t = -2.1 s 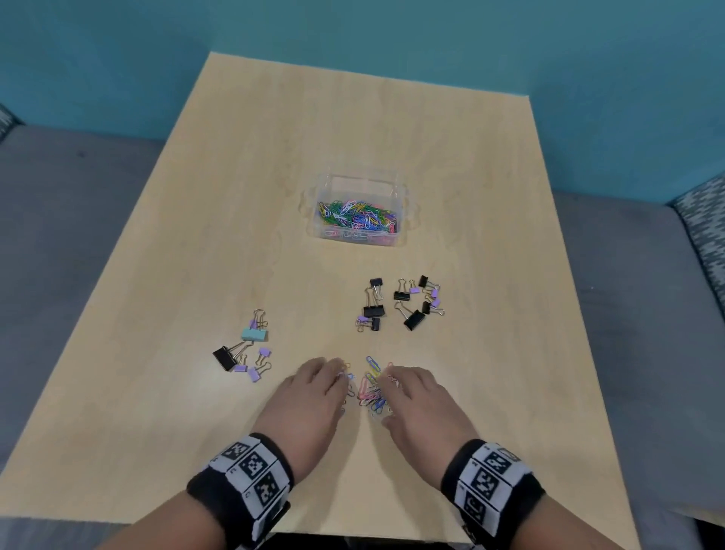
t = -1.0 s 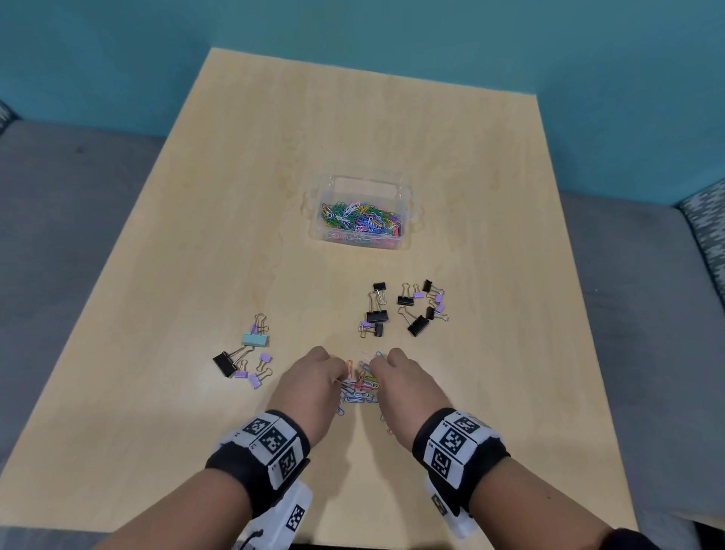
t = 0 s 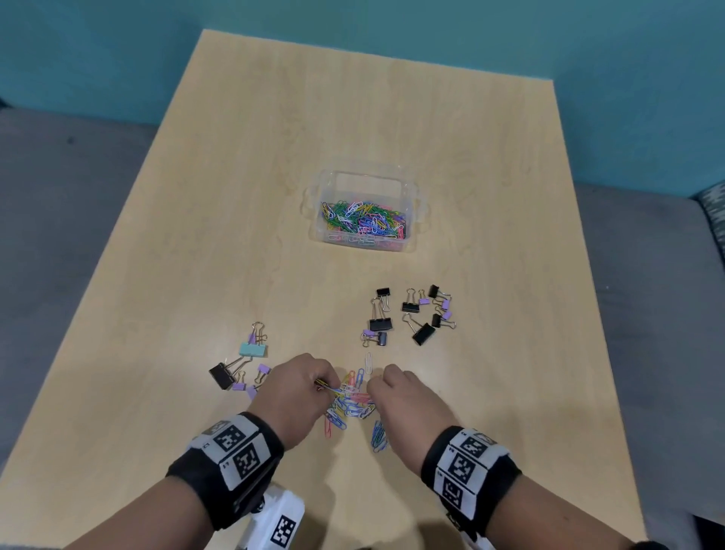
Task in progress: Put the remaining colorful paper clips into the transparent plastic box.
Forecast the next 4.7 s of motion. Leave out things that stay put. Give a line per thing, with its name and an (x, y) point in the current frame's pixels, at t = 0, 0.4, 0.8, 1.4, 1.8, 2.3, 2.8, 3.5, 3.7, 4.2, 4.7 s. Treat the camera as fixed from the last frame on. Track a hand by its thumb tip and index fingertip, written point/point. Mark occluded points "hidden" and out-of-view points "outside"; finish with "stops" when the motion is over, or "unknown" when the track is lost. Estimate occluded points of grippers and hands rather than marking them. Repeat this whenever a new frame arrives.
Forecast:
bunch of colorful paper clips: (353, 405) (366, 408) (366, 408) (366, 408) (381, 428) (370, 417) (370, 408) (367, 397) (368, 398) (366, 405) (366, 405)
left hand: (330, 394)/(341, 391) (339, 378)/(341, 371) (336, 241)/(337, 230) (312, 213)/(314, 208) (366, 405)/(377, 371) (327, 443)/(327, 446) (344, 430)/(341, 383) (340, 386)/(348, 389) (344, 384)/(350, 391) (341, 374)/(338, 373) (349, 173)/(346, 168)
right hand: (399, 413)/(377, 397) (397, 382)/(404, 376) (406, 250)/(415, 241) (436, 234)/(428, 217) (402, 415)/(392, 375) (420, 482)/(404, 469) (406, 441)/(410, 393) (389, 398)/(382, 394) (394, 393)/(389, 394) (402, 384)/(401, 380) (397, 194)/(401, 186)

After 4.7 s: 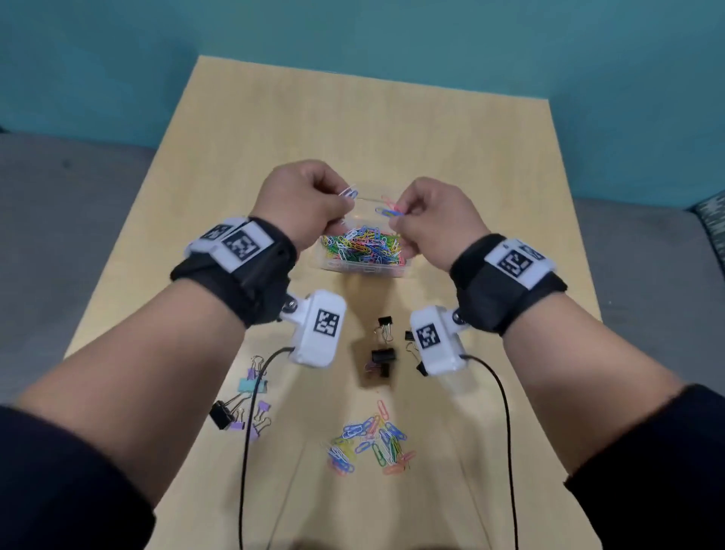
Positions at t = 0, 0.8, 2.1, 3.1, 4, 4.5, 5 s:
bunch of colorful paper clips: (370, 440) (375, 443) (369, 428) (378, 440) (378, 440) (370, 466) (366, 460)
left hand: (348, 206)/(345, 203) (345, 468)/(364, 444) (353, 425)/(364, 414) (349, 383)/(342, 375) (329, 358)/(339, 339) (328, 499)/(345, 479) (352, 455)/(344, 446)
right hand: (397, 225)/(402, 218) (411, 466)/(383, 420) (388, 429)/(376, 417) (405, 383)/(415, 380) (412, 371)/(400, 361) (423, 509)/(400, 471) (399, 459)/(397, 449)

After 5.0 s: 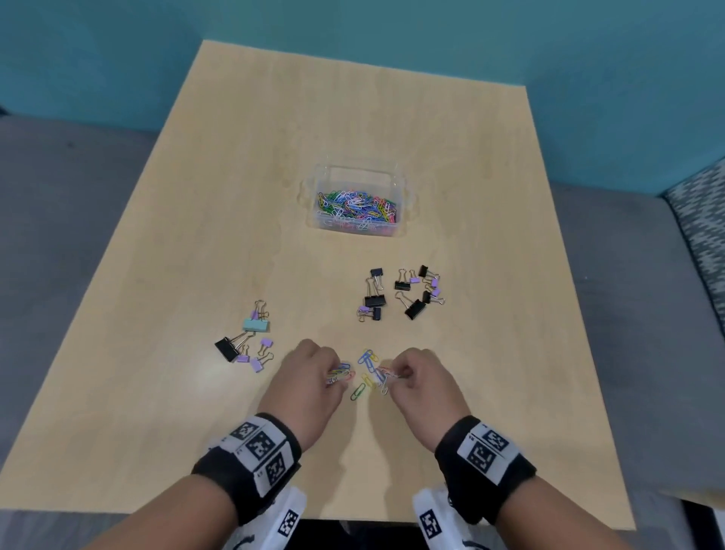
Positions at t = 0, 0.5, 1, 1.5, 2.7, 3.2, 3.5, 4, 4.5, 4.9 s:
bunch of colorful paper clips: (360, 374) (375, 364) (371, 359) (368, 359) (368, 369) (371, 380) (359, 377) stops
left hand: (348, 378)/(341, 371) (348, 370)/(358, 365) (338, 362)/(350, 366) (339, 361)/(346, 364) (351, 303)/(360, 296) (330, 398)/(351, 371) (323, 382)/(333, 377) (330, 363)/(338, 364) (329, 374)/(334, 360) (350, 374)/(337, 362)
right hand: (390, 382)/(388, 373) (396, 370)/(380, 357) (396, 363)/(389, 361) (400, 372)/(399, 368) (400, 334)/(403, 325) (407, 393)/(391, 379) (404, 383)/(395, 379) (397, 376)/(392, 374) (411, 374)/(414, 377) (383, 380)/(386, 372)

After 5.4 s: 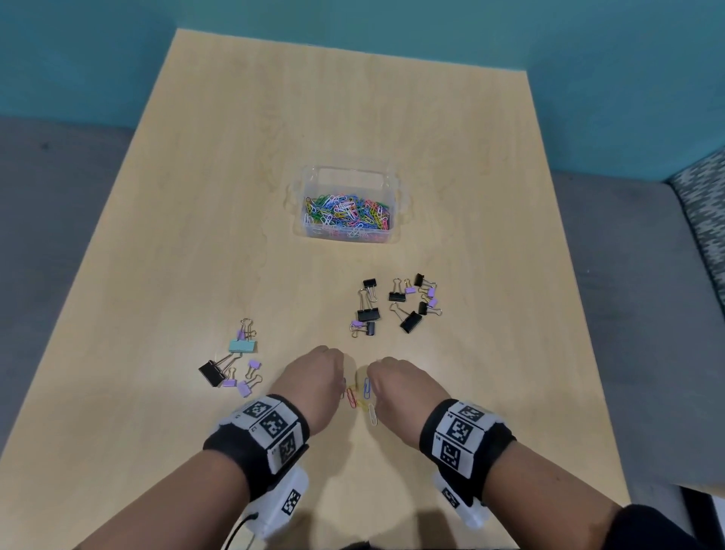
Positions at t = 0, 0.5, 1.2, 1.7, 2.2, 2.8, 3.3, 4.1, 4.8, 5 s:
left hand: (339, 372)/(336, 379) (319, 229)/(326, 230) (328, 399)/(313, 400) (326, 401)/(325, 406) (306, 400)/(314, 394) (310, 403)/(315, 403) (324, 372)/(320, 372) (310, 361)/(315, 351) (331, 361)/(334, 366) (337, 372)/(336, 369)
right hand: (389, 394)/(384, 396) (393, 228)/(393, 227) (395, 401)/(402, 395) (404, 407)/(394, 408) (393, 410)/(390, 414) (390, 415)/(381, 409) (376, 378)/(376, 379) (372, 391)/(369, 386) (386, 383)/(382, 376) (358, 405)/(371, 398)

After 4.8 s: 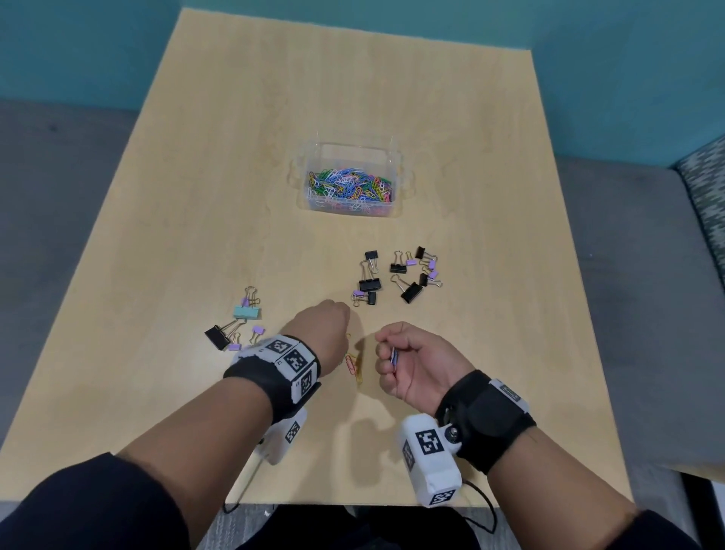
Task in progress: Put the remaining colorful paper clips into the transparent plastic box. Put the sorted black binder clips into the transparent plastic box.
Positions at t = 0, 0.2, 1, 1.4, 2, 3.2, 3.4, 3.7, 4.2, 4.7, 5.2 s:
bunch of colorful paper clips: (356, 365) (352, 366) (366, 349) (405, 354) hidden (426, 311) (431, 287) (419, 209) hidden hidden hidden
left hand: (333, 329)/(336, 332) (339, 338)/(338, 335) (321, 353)/(311, 352) (318, 363)/(318, 362) (342, 356)/(338, 353) (362, 336)/(374, 339) (369, 338)/(385, 337) (352, 282)/(353, 273) (342, 125)/(343, 130) (196, 289)/(193, 278) (229, 338)/(215, 330)
right hand: (386, 346)/(382, 338) (359, 367)/(372, 361) (369, 364)/(376, 358) (402, 369)/(390, 351) (378, 386)/(374, 383) (419, 288)/(417, 297) (427, 261)/(422, 270) (408, 190)/(402, 194) (400, 126)/(401, 141) (438, 287)/(432, 281) (437, 284)/(440, 283)

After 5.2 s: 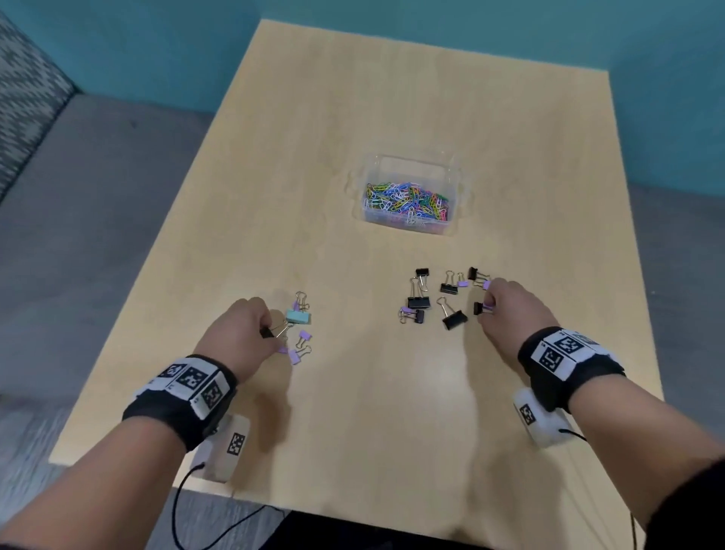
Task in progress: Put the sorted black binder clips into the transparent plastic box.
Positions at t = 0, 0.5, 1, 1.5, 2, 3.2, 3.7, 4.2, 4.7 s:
large black binder clip: (268, 332) (243, 331) (254, 319) (265, 307) (288, 285) hidden hidden (374, 167) (396, 167)
teal binder clip: (298, 316) (298, 316) (316, 311) hidden hidden hidden hidden hidden (416, 168)
small purple binder clip: (297, 305) (297, 305) (297, 305) (297, 305) (304, 306) (331, 286) (327, 289) hidden hidden
small black binder clip: (478, 308) hidden hidden hidden hidden hidden (533, 318) hidden hidden
small purple binder clip: (489, 304) (493, 310) (497, 316) (494, 315) hidden hidden (524, 309) hidden hidden
left hand: (277, 340)/(266, 332) (253, 321)/(246, 319) (325, 313)/(301, 304) (287, 297)/(282, 293) (291, 305)/(298, 292) (326, 303)/(324, 291) (318, 290)/(321, 288) (378, 173)/(378, 166) (408, 155)/(413, 145)
right hand: (488, 310)/(492, 309) (476, 310)/(480, 307) (501, 296)/(494, 293) (492, 283)/(511, 298) (484, 306)/(499, 310) (485, 328)/(496, 329) (521, 315)/(512, 306) (465, 280)/(485, 267) (478, 282)/(492, 281)

